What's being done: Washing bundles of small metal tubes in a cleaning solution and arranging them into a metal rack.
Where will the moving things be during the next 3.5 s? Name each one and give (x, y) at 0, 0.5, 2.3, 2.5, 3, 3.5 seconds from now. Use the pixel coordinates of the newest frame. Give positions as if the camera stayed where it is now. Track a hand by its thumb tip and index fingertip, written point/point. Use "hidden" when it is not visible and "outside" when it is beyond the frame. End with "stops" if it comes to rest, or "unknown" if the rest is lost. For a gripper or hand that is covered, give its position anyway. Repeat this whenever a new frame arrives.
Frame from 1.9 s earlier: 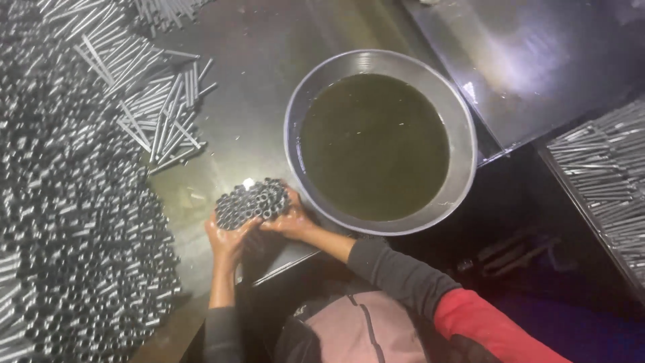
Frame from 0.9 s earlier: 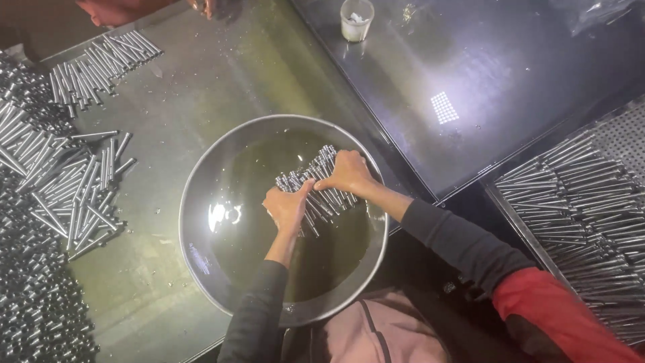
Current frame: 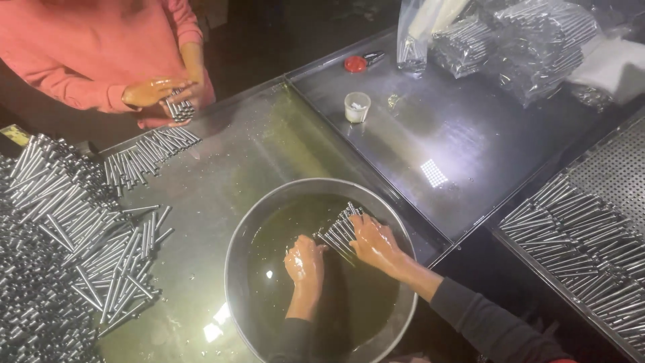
large bundle of metal tubes: (341, 234) (346, 236) (360, 227) (361, 231) stops
left hand: (325, 249)/(307, 249) (324, 242)/(306, 239) (351, 230)/(338, 226) (353, 229)/(340, 224) (364, 225)/(349, 216) (365, 227)/(345, 217)
right hand: (352, 244)/(354, 221) (361, 242)/(368, 226) (376, 252)/(379, 240) (368, 245)/(375, 250) (395, 273)/(382, 272) (363, 257)/(361, 253)

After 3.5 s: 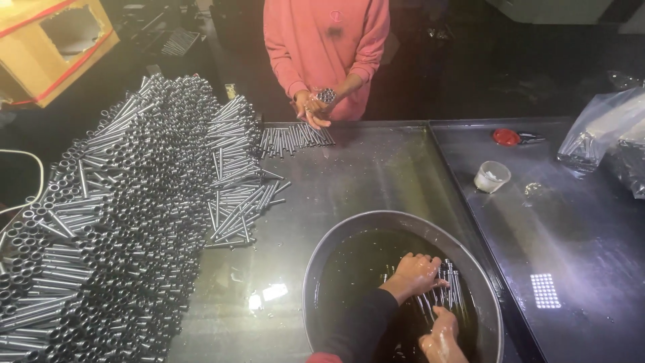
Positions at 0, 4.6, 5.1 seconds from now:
large bundle of metal tubes: (441, 289) (413, 272) (424, 279)
left hand: (451, 285)/(434, 266) (391, 298)/(394, 286) (395, 309)/(389, 290)

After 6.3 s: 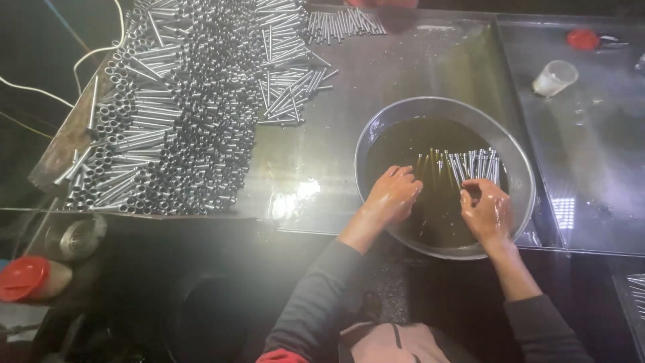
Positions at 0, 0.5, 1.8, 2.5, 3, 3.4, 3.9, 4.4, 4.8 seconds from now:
small bundle of metal tubes: hidden hidden hidden (316, 92) (316, 84) (320, 86) (324, 86) (311, 146) (308, 153)
left hand: (410, 199)/(414, 190) (400, 190)/(409, 188) (272, 110)/(278, 109) (286, 83)/(283, 74) (304, 82)/(303, 78) (308, 83)/(306, 86) (294, 83)/(294, 69) (311, 162)/(311, 138) (319, 156)/(312, 149)
right hand: (466, 194)/(467, 186) (470, 192)/(476, 186) (302, 152)/(318, 153) (324, 99)/(335, 105) (338, 84)/(344, 69) (327, 79)/(323, 78) (344, 94)/(346, 94) (313, 140)/(314, 139) (308, 137)/(311, 143)

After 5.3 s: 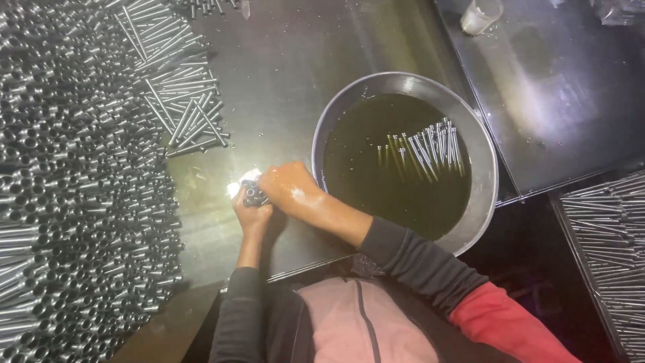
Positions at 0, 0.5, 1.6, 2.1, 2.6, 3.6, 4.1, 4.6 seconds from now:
small bundle of metal tubes: (254, 193) (248, 198) (339, 156) (338, 159) stops
bundle of metal tubes: hidden hidden hidden hidden hidden (185, 63) (167, 53) (177, 51)
left hand: (270, 193)/(265, 185) (275, 195)/(268, 187) (343, 171)/(330, 166) (370, 164)/(371, 165) (259, 90)/(272, 88) (153, 70)/(154, 69) (143, 46)/(137, 38) (172, 44)/(154, 24)
right hand: (275, 188)/(272, 190) (261, 205)/(262, 191) (349, 171)/(346, 157) (379, 164)/(364, 147) (359, 120)/(358, 104) (232, 126)/(241, 116) (189, 83)/(205, 83) (173, 65)/(201, 75)

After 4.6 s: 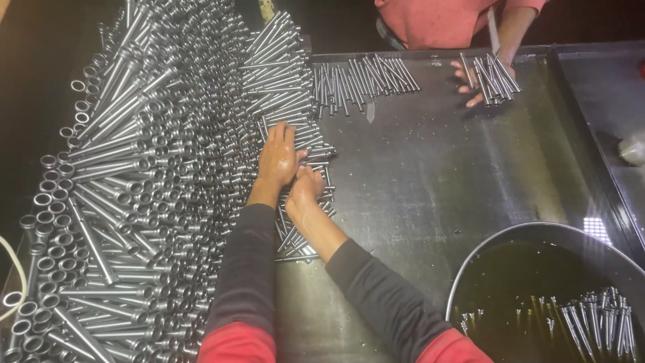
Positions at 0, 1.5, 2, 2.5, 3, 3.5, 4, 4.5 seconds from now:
bundle of metal tubes: (305, 153) (316, 151) (334, 157) (356, 294) (364, 307) (499, 328) (516, 326) (526, 332)
left hand: (305, 151)/(292, 130) (305, 140)/(310, 139) (313, 151)/(329, 152) (327, 281)/(334, 268) (341, 329)/(361, 303) (479, 341)/(470, 331) (504, 351)/(490, 336) (497, 351)/(493, 346)
right hand: (299, 168)/(319, 174) (296, 158)/(326, 152) (309, 169)/(339, 145) (344, 312)/(369, 293) (348, 324)/(372, 310) (476, 333)/(496, 323) (527, 334)/(540, 321) (566, 334)/(571, 326)

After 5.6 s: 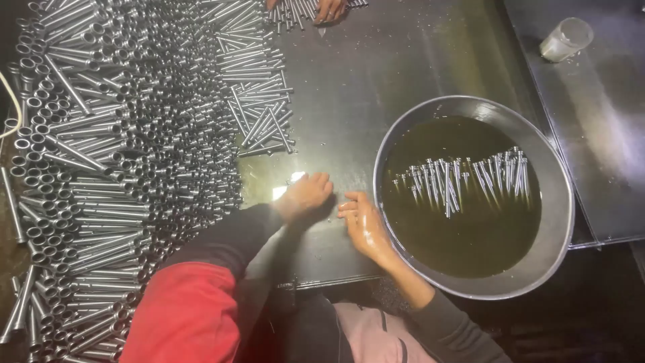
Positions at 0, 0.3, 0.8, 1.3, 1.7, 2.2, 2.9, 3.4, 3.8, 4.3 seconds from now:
bundle of metal tubes: (264, 128) (264, 128) (266, 128) (269, 127) (268, 126) (268, 119) (291, 151) (292, 145) (315, 170) (319, 229)
left hand: (322, 190)/(321, 189) (257, 136)/(256, 139) (249, 127)/(244, 126) (253, 126)/(255, 122) (264, 115)/(257, 94) (273, 106)/(259, 88) (300, 143)/(279, 137) (297, 143)/(286, 151) (324, 173)/(317, 176) (340, 242)/(320, 215)
right hand: (348, 214)/(348, 196) (315, 194)/(322, 177) (293, 177)/(299, 170) (272, 158)/(273, 161) (273, 141)/(273, 145) (270, 126)/(266, 131) (276, 154)/(289, 167) (283, 160)/(306, 149) (319, 190)/(339, 169) (330, 250)/(325, 213)

